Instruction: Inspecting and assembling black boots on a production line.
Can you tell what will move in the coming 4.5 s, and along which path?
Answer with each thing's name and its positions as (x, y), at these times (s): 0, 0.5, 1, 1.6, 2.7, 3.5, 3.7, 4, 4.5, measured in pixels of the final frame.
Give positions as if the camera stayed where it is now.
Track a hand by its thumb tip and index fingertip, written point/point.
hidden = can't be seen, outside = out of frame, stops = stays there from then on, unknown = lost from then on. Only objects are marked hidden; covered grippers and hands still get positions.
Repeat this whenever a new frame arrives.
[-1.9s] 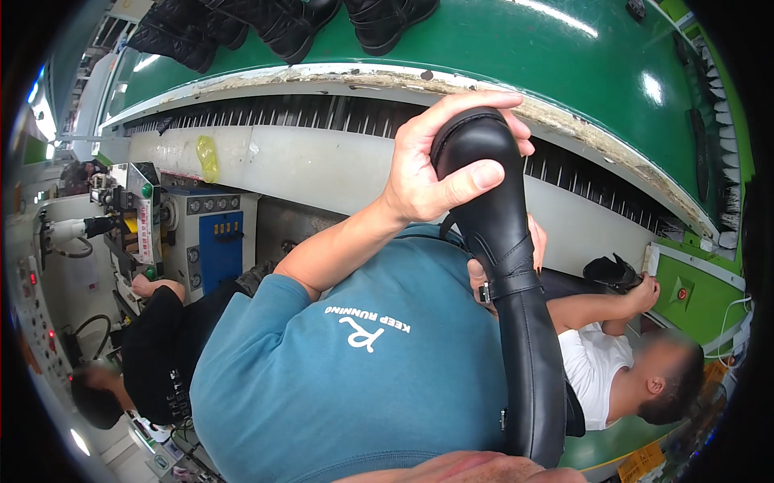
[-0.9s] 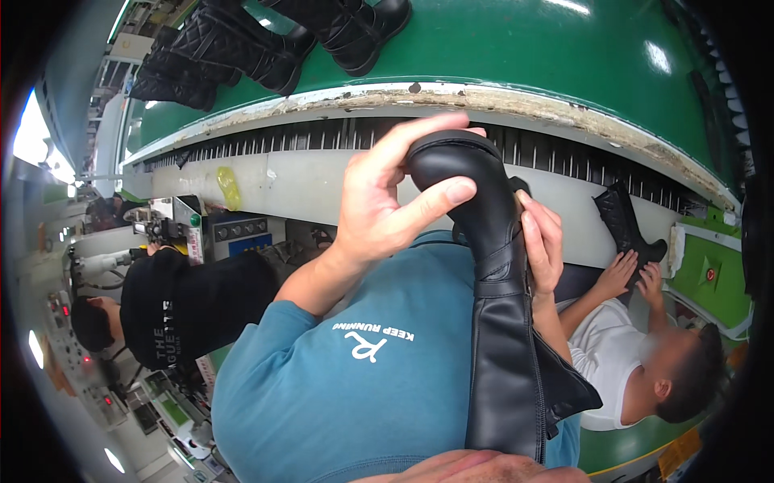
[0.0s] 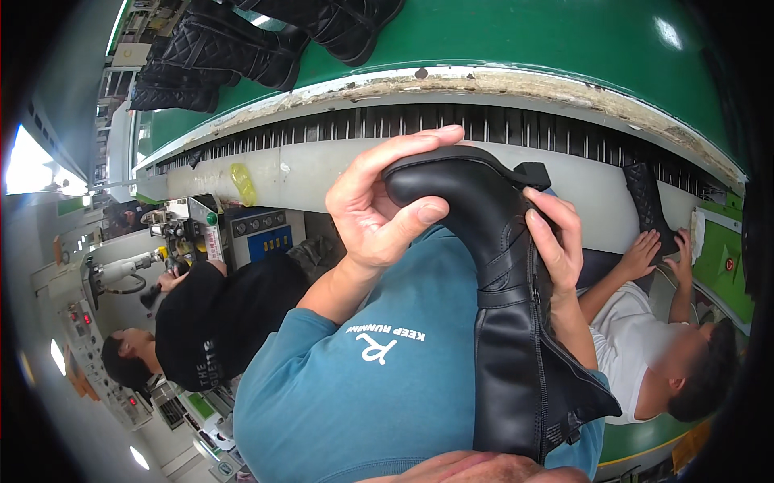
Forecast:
black buckled tall boot: (510, 280) (511, 278) (512, 277) (520, 283) (548, 219) (478, 167) (481, 167) (481, 169) (480, 149)
left hand: (448, 210)/(427, 133) (446, 193)/(428, 122) (451, 199)/(442, 139) (465, 238)/(478, 172) (425, 290)/(469, 170) (485, 298)/(483, 222) (493, 298)/(490, 226) (493, 290)/(489, 229) (451, 310)/(451, 251)
right hand: (506, 241)/(520, 211) (508, 245)/(521, 213) (513, 247)/(515, 224) (524, 265)/(513, 246) (530, 230)/(534, 164) (484, 283)/(498, 253) (486, 272)/(504, 257) (484, 278)/(509, 264) (518, 206)/(515, 140)

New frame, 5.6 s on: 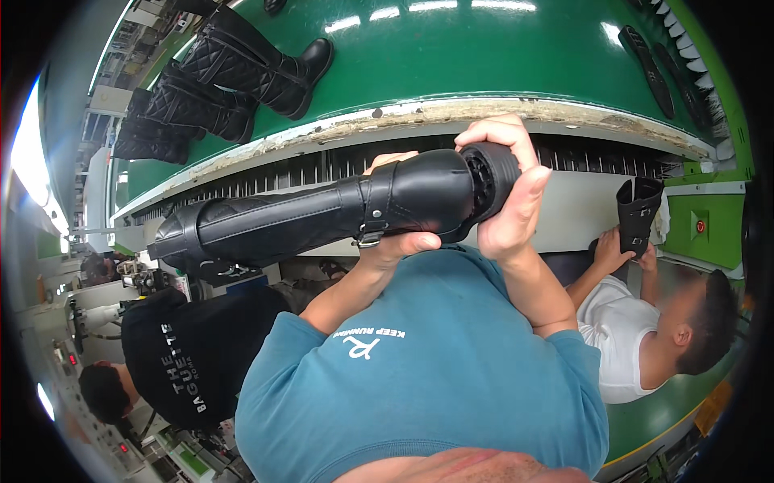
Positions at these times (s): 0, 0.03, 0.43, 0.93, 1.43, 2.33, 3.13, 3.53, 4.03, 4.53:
black buckled tall boot: (369, 205) (368, 206) (380, 217) (376, 212) (357, 64) (411, 75) (452, 75) (470, 74) stops
left hand: (437, 240)/(410, 155) (435, 241)/(408, 155) (438, 251)/(424, 164) (444, 260)/(437, 157) (315, 109)/(352, 40) (440, 128)/(426, 94) (448, 119)/(417, 67) (441, 136)/(434, 93) (451, 111)/(447, 86) (463, 114)/(449, 95)
right hand: (542, 172)/(462, 140) (537, 173)/(460, 140) (538, 178)/(461, 145) (485, 187)/(476, 148) (437, 166)/(441, 84) (460, 115)/(463, 94) (437, 114)/(423, 46) (470, 127)/(471, 111) (467, 113)/(471, 94) (480, 126)/(493, 99)

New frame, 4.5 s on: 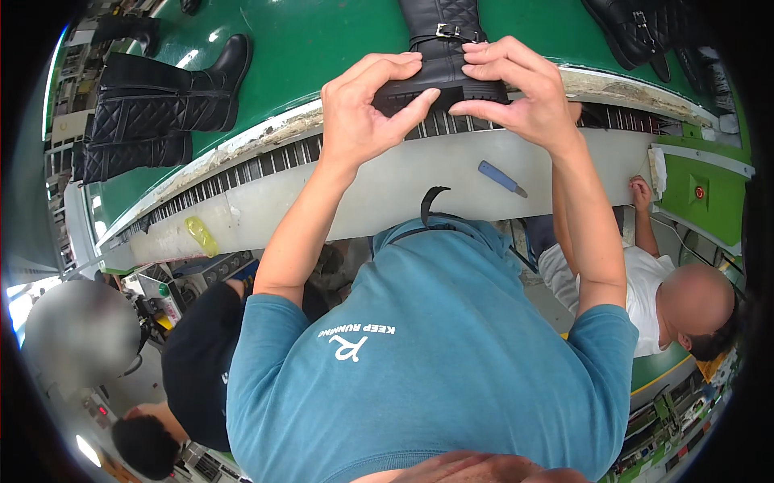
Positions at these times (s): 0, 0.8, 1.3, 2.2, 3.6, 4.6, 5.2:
black buckled tall boot: (443, 34) (479, 109) (485, 168) (422, 254) (214, 40) stops
black rubber sole: (655, 51) (655, 51) (655, 51) (655, 51) (655, 51) (675, 140) (399, 192)
left hand: (437, 94)/(416, 71) (447, 178)/(414, 138) (373, 177)/(400, 153) (352, 182)/(339, 130) (279, 85)/(258, 81) (408, 188)/(399, 165) (388, 163)/(390, 147)
right hand: (461, 107)/(475, 72) (489, 134)/(479, 110) (486, 205)/(495, 157) (439, 254)/(438, 245) (347, 123)/(343, 95) (674, 115)/(699, 136) (517, 134)/(525, 127)

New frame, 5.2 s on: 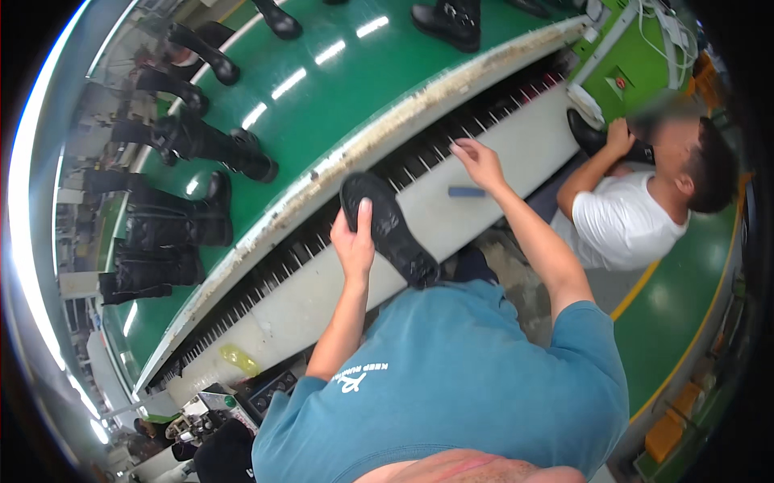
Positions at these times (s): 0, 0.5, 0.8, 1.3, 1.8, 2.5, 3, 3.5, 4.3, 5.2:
black rubber sole: (387, 229) (356, 244) (376, 229) (382, 232) (364, 243) (301, 318) (308, 287) (336, 240) (299, 223) (316, 220)
black buckled tall boot: hidden hidden hidden hidden hidden (350, 250) (452, 160) (479, 242) (428, 289) (432, 300)
left hand: (365, 203)/(363, 196) (337, 249)/(335, 251) (365, 236)/(359, 242) (376, 241)/(371, 244) (351, 253)/(338, 244) (286, 318)/(281, 308) (279, 270)/(283, 252) (306, 211)/(316, 191) (357, 230)/(320, 182) (363, 238)/(329, 186)
right hand: (451, 148)/(455, 140) (482, 49)/(493, 38) (512, 13)/(494, 7) (525, 7)/outside (407, 137)/(391, 115) (375, 263)/(331, 256) (458, 85)/(406, 94) (448, 185)/(417, 222) (402, 248)/(374, 226) (407, 257)/(374, 231)

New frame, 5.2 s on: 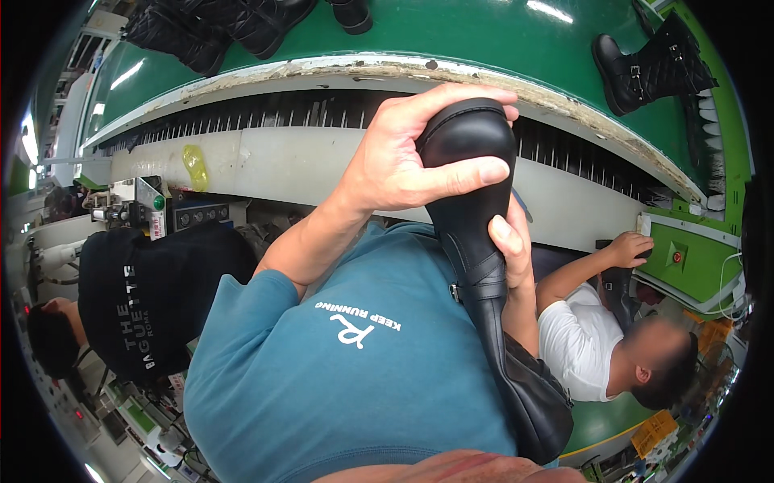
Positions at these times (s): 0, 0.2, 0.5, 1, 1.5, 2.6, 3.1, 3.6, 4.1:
black rubber sole: (460, 109) (467, 112) (468, 112) (432, 118) (435, 145) (437, 165) (396, 230) (429, 232) (439, 223)
black buckled tall boot: (481, 280) (485, 285) (491, 286) (490, 273) (495, 268) (487, 268) (468, 132) (459, 139) (465, 134)
left hand: (494, 173)/(506, 98) (502, 176)/(511, 103) (507, 180)/(503, 90) (456, 178)/(433, 94) (379, 202)/(372, 118) (393, 232)/(406, 159) (353, 289)/(393, 177) (446, 261)/(447, 186) (450, 239)/(448, 177)
right hand: (494, 222)/(464, 165) (501, 226)/(470, 170) (497, 228)/(475, 175) (508, 190)/(479, 168) (510, 209)/(530, 186) (505, 217)/(515, 181) (508, 161)/(473, 156) (441, 246)/(462, 218) (443, 238)/(489, 178)

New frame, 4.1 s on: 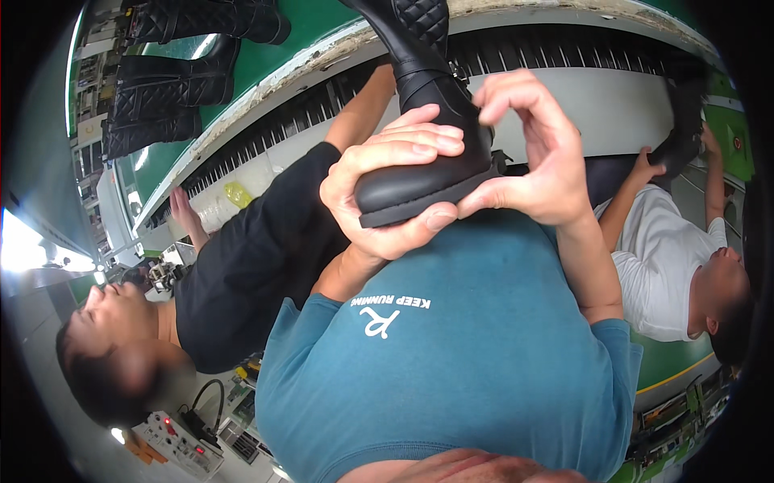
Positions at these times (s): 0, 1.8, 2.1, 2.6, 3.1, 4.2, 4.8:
black rubber sole: (441, 199) outside outside outside (473, 10) (470, 15) (416, 20)
black buckled tall boot: (429, 85) outside outside outside outside outside outside
left hand: (458, 216)/(424, 147) outside outside outside (424, 82)/(373, 10) (455, 43)/(397, 3) (452, 7)/outside
right hand: (460, 209)/(484, 123) outside outside unknown

